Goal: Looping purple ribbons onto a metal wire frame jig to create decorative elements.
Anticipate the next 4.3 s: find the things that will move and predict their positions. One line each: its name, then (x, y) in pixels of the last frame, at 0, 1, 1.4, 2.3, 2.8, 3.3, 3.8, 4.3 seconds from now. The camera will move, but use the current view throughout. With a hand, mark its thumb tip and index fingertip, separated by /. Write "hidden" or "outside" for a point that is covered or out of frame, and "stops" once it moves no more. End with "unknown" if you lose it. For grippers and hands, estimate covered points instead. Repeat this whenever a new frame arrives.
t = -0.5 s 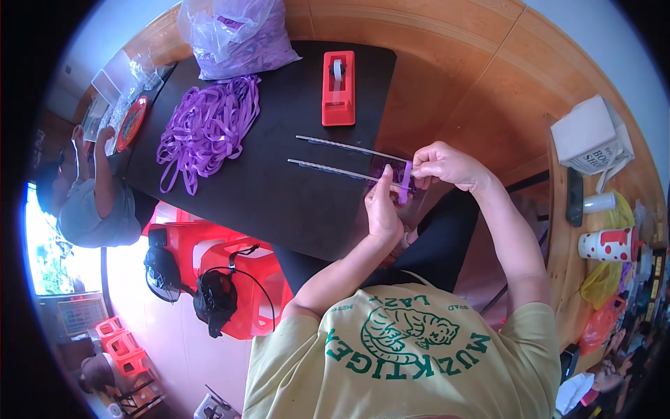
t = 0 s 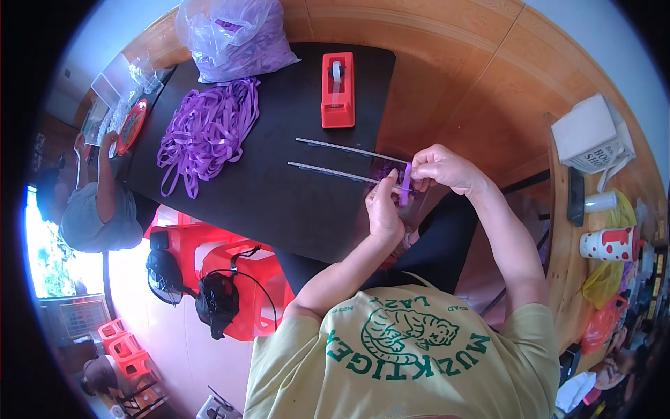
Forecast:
left hand: (392, 172)/(398, 190) (399, 173)/(405, 180) (399, 176)/(405, 178) (402, 182)/(403, 188) (403, 184)/(406, 182) (406, 183)/(409, 182) (407, 183)/(410, 179) (409, 180)/(411, 176)

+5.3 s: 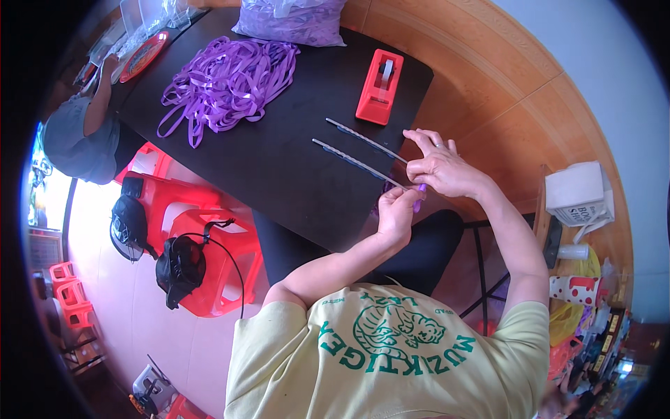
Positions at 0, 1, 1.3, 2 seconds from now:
left hand: (420, 191)/(423, 192) (413, 192)/(416, 192) (410, 192)/(413, 194) (411, 205)/(415, 216)
right hand: (420, 181)/(425, 182) (433, 190)/(431, 185) (421, 182)/(413, 183) (421, 181)/(430, 165)

